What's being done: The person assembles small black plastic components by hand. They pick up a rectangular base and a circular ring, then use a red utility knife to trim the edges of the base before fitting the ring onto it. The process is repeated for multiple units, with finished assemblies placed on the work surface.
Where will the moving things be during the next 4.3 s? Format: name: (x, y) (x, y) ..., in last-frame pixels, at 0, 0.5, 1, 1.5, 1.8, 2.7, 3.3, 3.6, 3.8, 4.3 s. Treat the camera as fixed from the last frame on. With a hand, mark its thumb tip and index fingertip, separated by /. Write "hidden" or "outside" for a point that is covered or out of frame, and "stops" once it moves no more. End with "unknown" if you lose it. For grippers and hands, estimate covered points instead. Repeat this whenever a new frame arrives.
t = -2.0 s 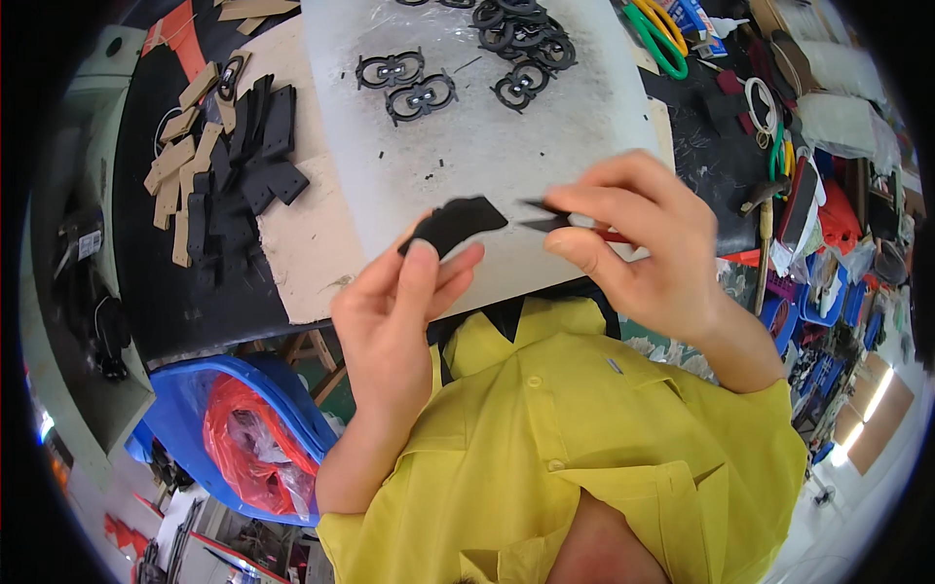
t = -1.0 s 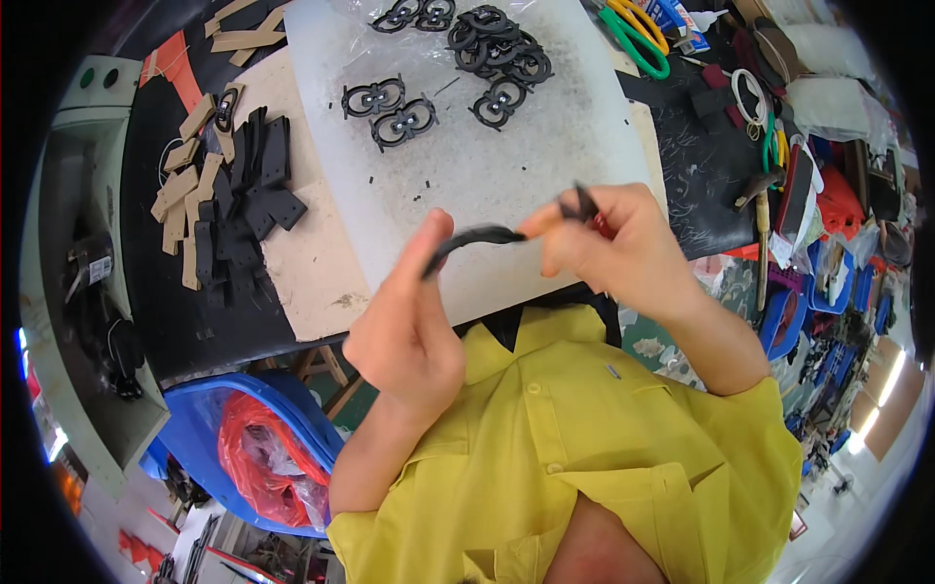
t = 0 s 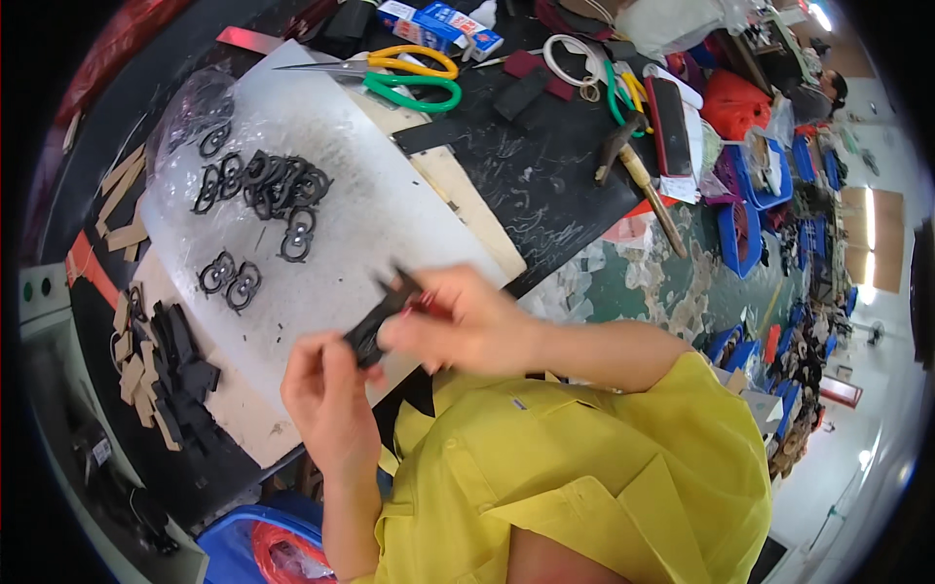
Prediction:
red-handled thread snips: (415, 298) (586, 110) (364, 278) (384, 369) (364, 366) (376, 396) (402, 308) (402, 305) (393, 361) (382, 338)
black base with ring buckle attached: (377, 327) (458, 206) (519, 127) stops
black double-ring buckle: (298, 234) (307, 236) (307, 316) (311, 366) (336, 386) (311, 386) (342, 299) (344, 314) (328, 381) (341, 388)
black rectangular base: (178, 336) (178, 336) (178, 336) (178, 336) (178, 336) (178, 336) (206, 327) (291, 343) (296, 345) (328, 365)
left hand: (342, 342)/(339, 323) (304, 248)/(294, 239) (298, 325)/(283, 310) (302, 368)/(292, 355) (333, 382)/(319, 351) (309, 384)/(296, 374) (216, 366)/(209, 349) (268, 380)/(254, 359) (275, 362)/(256, 345) (313, 402)/(308, 377)
right hand: (387, 328)/(395, 329) (542, 116)/(552, 112) (331, 306)/(323, 283) (366, 351)/(328, 346) (345, 356)/(310, 343) (354, 382)/(321, 374) (362, 313)/(347, 299) (363, 324)/(345, 307) (365, 366)/(332, 372) (354, 379)/(352, 374)

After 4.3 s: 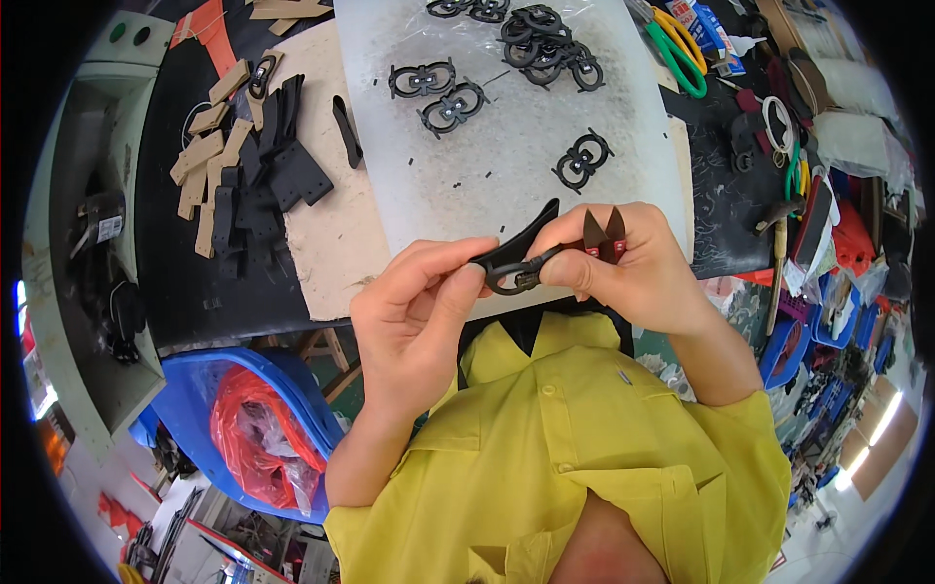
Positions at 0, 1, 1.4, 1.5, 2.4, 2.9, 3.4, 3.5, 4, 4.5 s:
red-handled thread snips: (605, 244) (614, 220) (621, 221) (628, 221) (594, 271) (595, 255) (600, 313) (598, 267) (604, 272) (595, 280)
black double-ring buckle: (523, 272) (546, 255) (544, 259) (557, 259) (524, 280) (507, 257) (492, 249) (502, 253) (505, 266) (508, 279)
black rectangular base: (517, 241) (524, 240) (531, 246) (542, 248) (518, 276) (506, 247) (498, 262) (503, 268) (504, 281) (511, 284)
left hand: (472, 272)/(484, 242) (484, 272)/(506, 242) (511, 292)/(518, 251) (508, 292)/(510, 249) (518, 302)/(506, 256) (502, 282)/(468, 201) (478, 288)/(473, 241) (480, 291)/(480, 246) (516, 296)/(495, 251) (522, 303)/(509, 260)
right hand: (544, 270)/(539, 264) (570, 224)/(555, 214) (563, 231)/(559, 215) (562, 245)/(563, 224) (529, 287)/(534, 259) (527, 279)/(534, 266) (543, 282)/(536, 247) (536, 279)/(532, 245) (536, 264)/(539, 253) (545, 276)/(542, 272)

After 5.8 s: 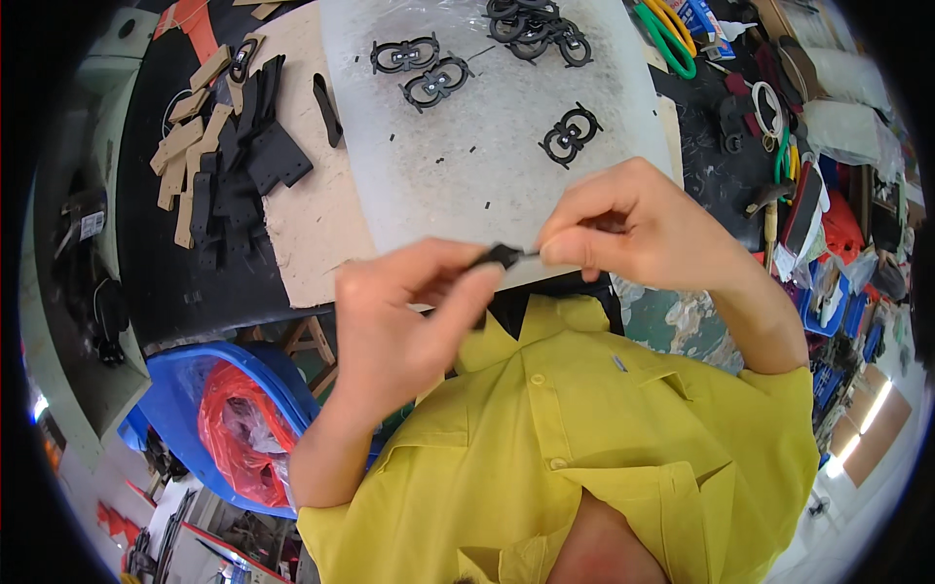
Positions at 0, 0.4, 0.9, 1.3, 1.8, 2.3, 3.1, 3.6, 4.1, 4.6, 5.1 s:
red-handled thread snips: (552, 251) (555, 273) (577, 204) (573, 223) (573, 241) (573, 246) (541, 240) (550, 237) (599, 234) (612, 201) (671, 177)
black double-ring buckle: hidden hidden hidden (502, 228) hidden hidden hidden hidden (484, 199) (506, 245) (581, 187)
black rectangular base: (494, 263) (483, 246) (464, 199) (496, 234) (464, 232) (474, 231) (499, 203) (509, 204) (482, 205) (507, 241) (581, 187)
left hand: (483, 277)/(481, 260) (475, 237)/(473, 220) (442, 209)/(440, 214) (501, 251)/(491, 216) (430, 225)/(445, 222) (440, 228)/(451, 219) (439, 220)/(485, 203) (449, 222)/(495, 214) (440, 234)/(451, 189) (461, 239)/(481, 226) (550, 186)/(534, 158)
right hand: (560, 275)/(547, 247) (527, 296)/(515, 274) (511, 231)/(494, 197) (533, 233)/(518, 210) (570, 256)/(555, 212) (585, 261)/(565, 230) (537, 245)/(533, 223) (552, 244)/(544, 229) (536, 233)/(534, 248) (552, 207)/(529, 227) (651, 175)/(642, 190)

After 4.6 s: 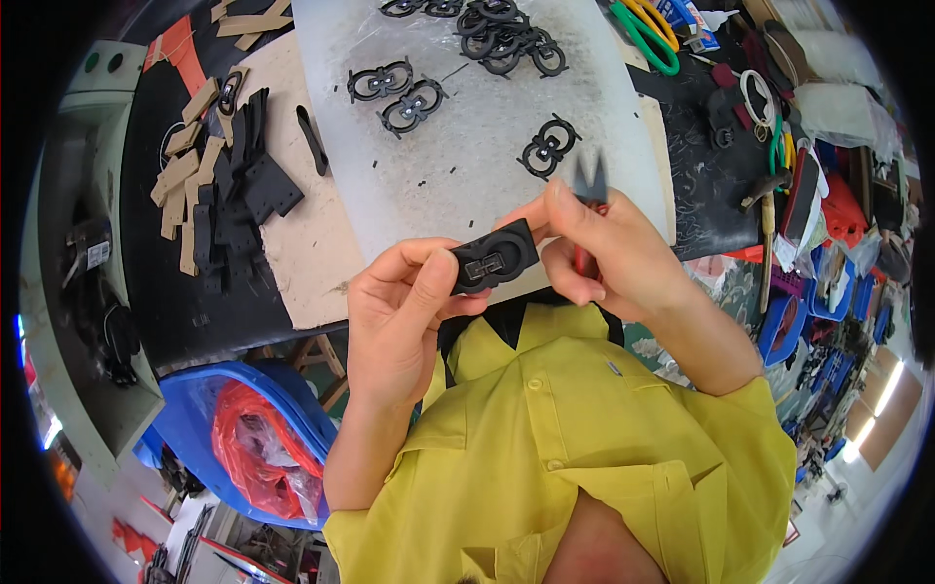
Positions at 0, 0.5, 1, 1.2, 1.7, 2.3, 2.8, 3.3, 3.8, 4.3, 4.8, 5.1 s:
red-handled thread snips: (589, 212) (652, 180) (671, 185) (629, 188) (587, 277) (599, 219) (559, 295) (597, 237) (584, 216) (668, 197) (610, 277) (601, 250)
black double-ring buckle: (489, 261) (561, 197) (694, 114) stops
black double-ring buckle: (546, 147) (546, 147) (556, 180) (521, 198) (494, 226) (489, 230) (469, 249) (506, 197) (510, 186) (571, 176) (503, 288) (508, 281)
black rectangular base: (491, 257) (561, 197) (694, 114) stops
black rectangular base: (313, 140) (313, 140) (313, 140) (313, 140) (313, 140) (313, 140) (313, 140) (312, 138) (294, 118) (507, 275) (505, 237) (501, 249)
left hand: (443, 260)/(463, 244) (525, 201)/(510, 174) (541, 185)/(539, 157) (514, 203)/(504, 172) (486, 226)/(472, 196) (485, 233)/(466, 203) (463, 247)/(444, 228) (305, 183)/(313, 133) (297, 166)/(294, 129) (437, 252)/(442, 232) (455, 260)/(464, 223) (454, 277)/(466, 245)
right hand: (527, 223)/(510, 243) (629, 180)/(624, 195) (630, 169)/(631, 145) (570, 209)/(567, 188) (540, 254)/(548, 217) (535, 245)/(534, 215) (523, 270)/(523, 240) (535, 216)/(526, 190) (546, 198)/(529, 177) (591, 198)/(593, 174) (544, 276)/(530, 266) (535, 272)/(531, 262)

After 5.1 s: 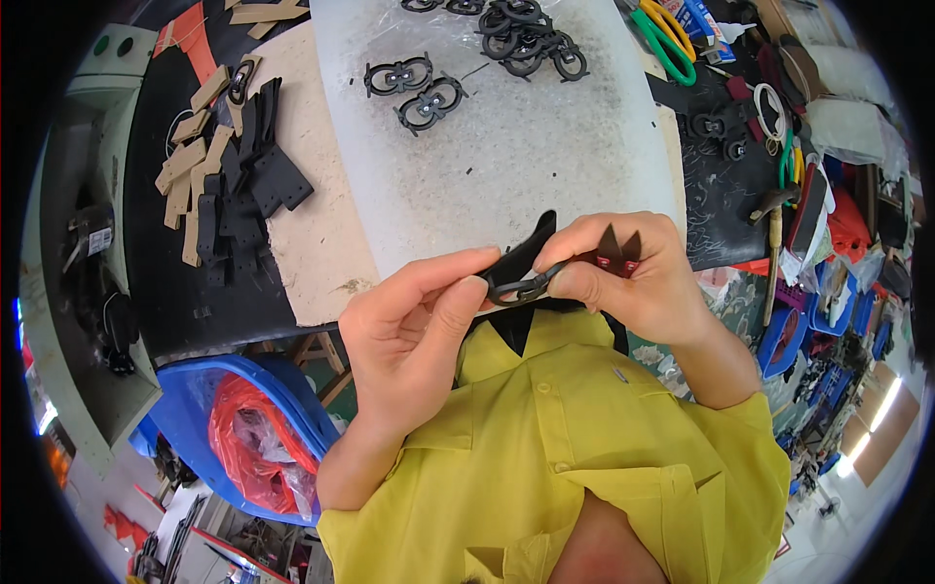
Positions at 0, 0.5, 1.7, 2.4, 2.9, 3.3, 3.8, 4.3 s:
red-handled thread snips: (617, 260) (617, 294) (596, 218) (597, 231) (591, 232) (560, 271) (556, 274) (518, 303)
black double-ring buckle: (523, 288) (523, 304) (505, 237) hidden hidden hidden hidden hidden
black rectangular base: (517, 255) (520, 273) (507, 239) (495, 277) (492, 287) (474, 294) (492, 289) (486, 264)
left hand: (469, 282)/(481, 250) (485, 288)/(488, 255) (496, 259)/(464, 189) (471, 263)/(471, 238) (496, 279)/(497, 263) (475, 277)/(477, 267) (485, 290)/(477, 275) (490, 255)/(482, 242)
right hand: (550, 280)/(545, 269) (542, 307)/(538, 278) (529, 244)/(537, 253) (537, 240)/(533, 234) (538, 237)/(536, 218) (561, 280)/(544, 253) (565, 283)/(549, 259) (549, 301)/(526, 294)

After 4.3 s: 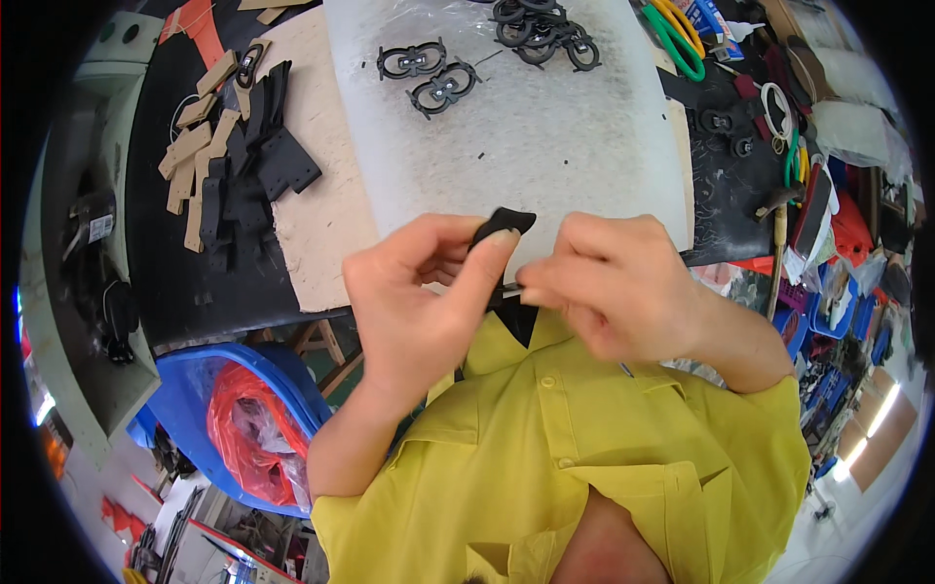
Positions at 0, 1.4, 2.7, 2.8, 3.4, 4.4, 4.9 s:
red-handled thread snips: (529, 289) (598, 241) (562, 242) (556, 241) (633, 189) (599, 114) (579, 81)
black double-ring buckle: hidden hidden (550, 193) (545, 190) (531, 244) hidden hidden
black rectangular base: (498, 248) (502, 234) (541, 207) (535, 205) (529, 239) hidden hidden
black double-ring buckle: (411, 60) (411, 60) (411, 60) (411, 60) (411, 60) (434, 109) (447, 138)
black double-ring buckle: (443, 88) (443, 88) (443, 88) (443, 88) (443, 88) (416, 101) (453, 184)
pile of black ring buckles: (542, 31) (542, 31) (542, 31) (542, 31) (542, 31) (542, 31) (556, 99)
black double-ring buckle: hidden hidden hidden hidden outside outside (522, 17)
left hand: (502, 240)/(494, 226) (465, 232)/(469, 218) (491, 239)/(494, 189) (482, 239)/(487, 192) (491, 236)/(499, 225) (455, 71)/(448, 26) (436, 137)/(419, 110)
right hand: (560, 288)/(538, 279) (601, 251)/(582, 230) (569, 246)/(561, 230) (563, 242)/(556, 226) (583, 198)/(552, 203) outside (564, 86)/(535, 40)

